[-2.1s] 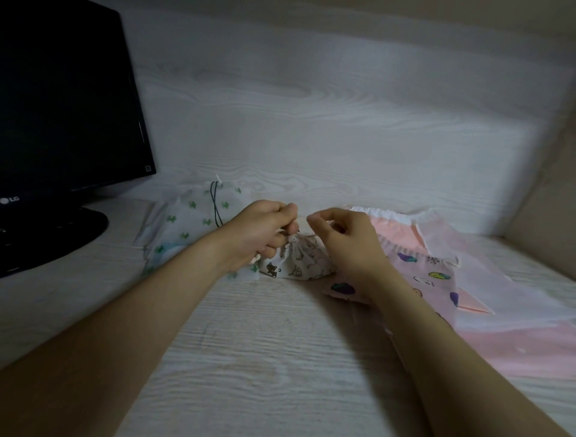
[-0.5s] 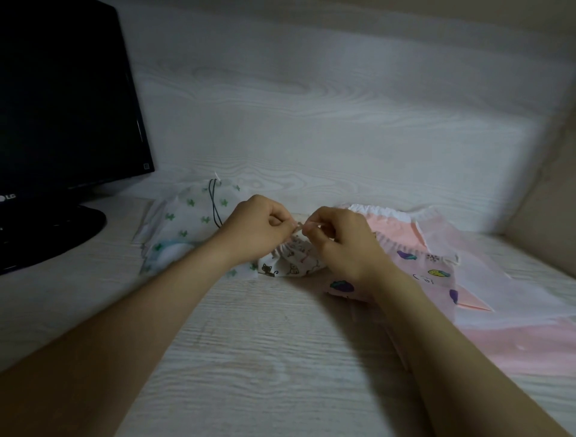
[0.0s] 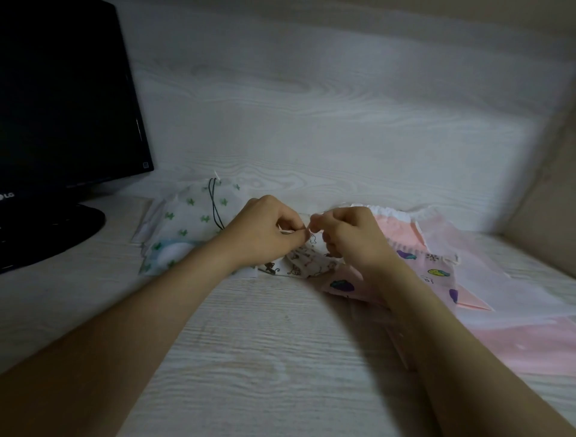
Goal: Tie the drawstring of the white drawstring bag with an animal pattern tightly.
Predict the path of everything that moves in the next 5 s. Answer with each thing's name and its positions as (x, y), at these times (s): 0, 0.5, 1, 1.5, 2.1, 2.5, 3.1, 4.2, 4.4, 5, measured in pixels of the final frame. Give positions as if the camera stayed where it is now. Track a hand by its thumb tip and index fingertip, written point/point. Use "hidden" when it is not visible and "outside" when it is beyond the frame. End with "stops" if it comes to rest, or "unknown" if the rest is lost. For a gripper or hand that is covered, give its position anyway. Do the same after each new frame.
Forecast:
white animal-pattern drawstring bag: (301, 260) (296, 257) (292, 258) (292, 257) (292, 263) (301, 260) (301, 258) (294, 255) (293, 252) (296, 246)
left hand: (310, 232)/(312, 238) (294, 226)/(303, 231) (301, 223)/(310, 228) (297, 224)/(306, 226) (301, 236)/(296, 219) (290, 233)/(299, 230) (302, 229)/(306, 226) (263, 207)/(246, 207) (253, 216)/(241, 207) (250, 211)/(251, 222)
right hand: (316, 218)/(315, 234) (307, 224)/(304, 222) (305, 226)/(308, 229) (303, 227)/(300, 227) (312, 236)/(304, 238) (306, 240)/(304, 244) (312, 236)/(308, 237) (309, 232)/(308, 227) (315, 230)/(309, 229) (330, 223)/(327, 230)

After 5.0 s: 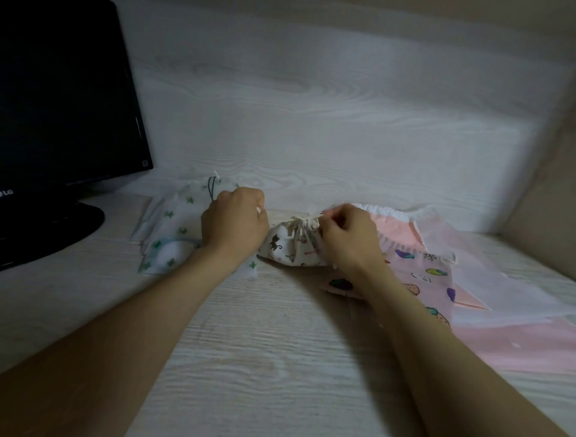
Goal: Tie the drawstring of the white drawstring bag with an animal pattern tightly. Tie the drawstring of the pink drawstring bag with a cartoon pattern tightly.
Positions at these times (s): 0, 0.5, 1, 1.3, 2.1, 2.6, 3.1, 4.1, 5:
white animal-pattern drawstring bag: (295, 244) (310, 208) (302, 236) (275, 241) (219, 243) (187, 216) (195, 221) stops
pink cartoon-pattern drawstring bag: (409, 279) (409, 279) (409, 279) (409, 279) (409, 279) (409, 279) (400, 277) (310, 212) (296, 241)
left hand: (250, 210)/(251, 221) (293, 226)/(299, 208) (299, 200)/(309, 203) (290, 166)/(278, 202) (204, 197)/(190, 174) (250, 230)/(225, 214) (292, 243)/(291, 245) (294, 225)/(272, 177) (284, 204)/(288, 203)
right hand: (329, 222)/(326, 229) (364, 177)/(356, 178) (356, 174)/(369, 171) (316, 190)/(319, 178) (252, 254)/(241, 207) (273, 247)/(266, 229) (329, 249)/(334, 235) (343, 202)/(340, 193) (281, 277)/(305, 271)

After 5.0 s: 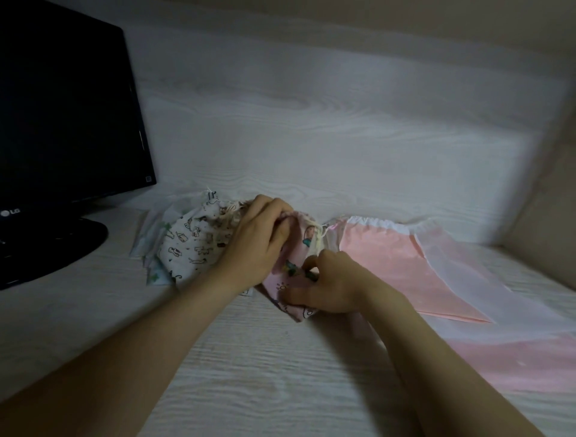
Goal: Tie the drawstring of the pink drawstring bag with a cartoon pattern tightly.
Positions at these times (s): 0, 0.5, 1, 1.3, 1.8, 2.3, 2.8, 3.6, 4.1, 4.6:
pink cartoon-pattern drawstring bag: (296, 261) (306, 234) (297, 246) (303, 237) (298, 231) (292, 232) (289, 237) stops
left hand: (285, 220)/(289, 219) (277, 221)/(281, 223) (297, 244)/(278, 255) (285, 228)/(271, 221) (251, 209)/(263, 217) (227, 225)/(233, 206) (215, 229)/(221, 211) (277, 254)/(275, 244) (274, 242)/(263, 244) (287, 245)/(285, 251)
right hand: (282, 293)/(307, 287) (316, 253)/(323, 210) (296, 251)/(299, 248) (329, 227)/(332, 225) (343, 235)/(326, 228) (351, 224)/(349, 219) (356, 231)/(368, 220) (302, 253)/(302, 258) (300, 245)/(303, 256) (302, 249)/(292, 243)

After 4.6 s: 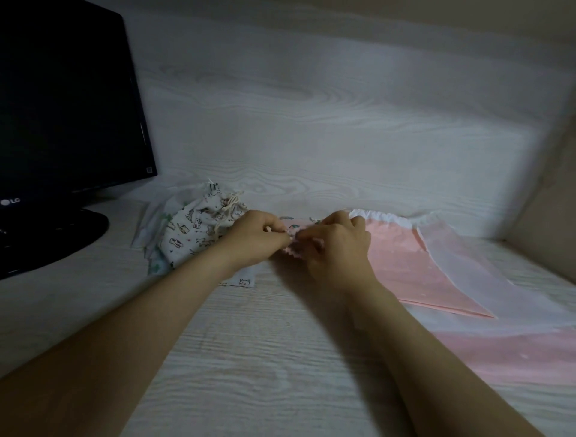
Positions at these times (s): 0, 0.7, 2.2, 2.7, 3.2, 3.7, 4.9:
left hand: (289, 237)/(287, 243) (295, 237)/(295, 232) (274, 217)/(266, 237) (242, 211)/(242, 231) (218, 200)/(236, 192) (194, 204)/(210, 200) (257, 207)/(265, 214)
right hand: (304, 241)/(294, 235) (298, 233)/(296, 235) (332, 231)/(328, 232) (331, 224)/(341, 248) (341, 216)/(359, 251) (368, 219)/(362, 220) (377, 221)/(381, 212)

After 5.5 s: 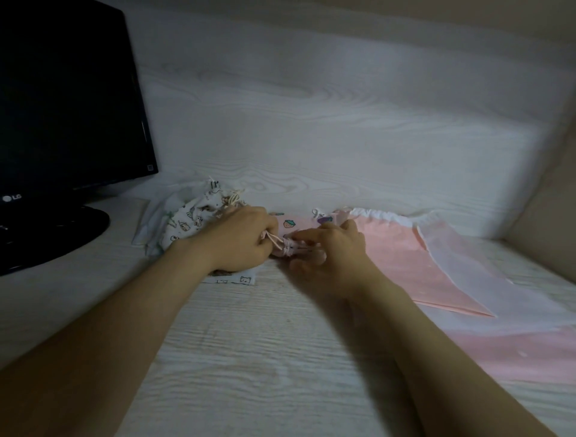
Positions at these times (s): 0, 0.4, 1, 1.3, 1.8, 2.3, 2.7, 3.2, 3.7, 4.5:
pink cartoon-pattern drawstring bag: (295, 231) (290, 235) (302, 235) (293, 251) (304, 259) (301, 253) (306, 255) (297, 256) (294, 251) (304, 243)
left hand: (268, 239)/(265, 247) (254, 234)/(261, 243) (283, 222)/(295, 215) (283, 233)/(298, 215) (306, 237)/(306, 228) (300, 240)/(298, 248) (304, 257)/(308, 266) (308, 238)/(309, 253) (305, 238)/(301, 253) (290, 239)/(303, 238)
right hand: (291, 261)/(289, 237) (285, 258)/(296, 256) (280, 259)/(292, 272) (307, 230)/(304, 247) (316, 228)/(313, 243) (306, 260)/(323, 270) (326, 209)/(328, 229) (311, 244)/(304, 224) (305, 247)/(298, 229) (311, 241)/(303, 246)

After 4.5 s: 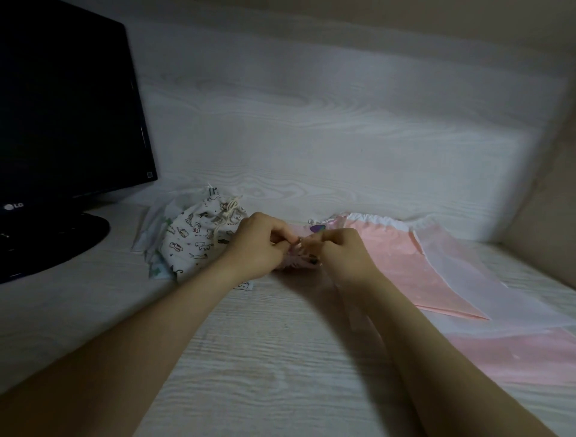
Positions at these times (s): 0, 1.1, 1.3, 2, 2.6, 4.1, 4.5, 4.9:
pink cartoon-pattern drawstring bag: (301, 249) (296, 238) (300, 239) (298, 242) (296, 244) (299, 254) (301, 253) (296, 248)
left hand: (287, 245)/(300, 243) (265, 217)/(254, 222) (273, 228)/(283, 252) (289, 226)/(292, 242) (286, 221)/(278, 230) (299, 225)/(297, 241) (304, 243)/(306, 243) (293, 242)/(293, 249)
right hand: (308, 247)/(300, 252) (336, 219)/(327, 227) (334, 224)/(327, 229) (314, 226)/(315, 240) (313, 226)/(321, 240) (303, 236)/(304, 243) (316, 235)/(313, 240) (312, 247)/(305, 256)

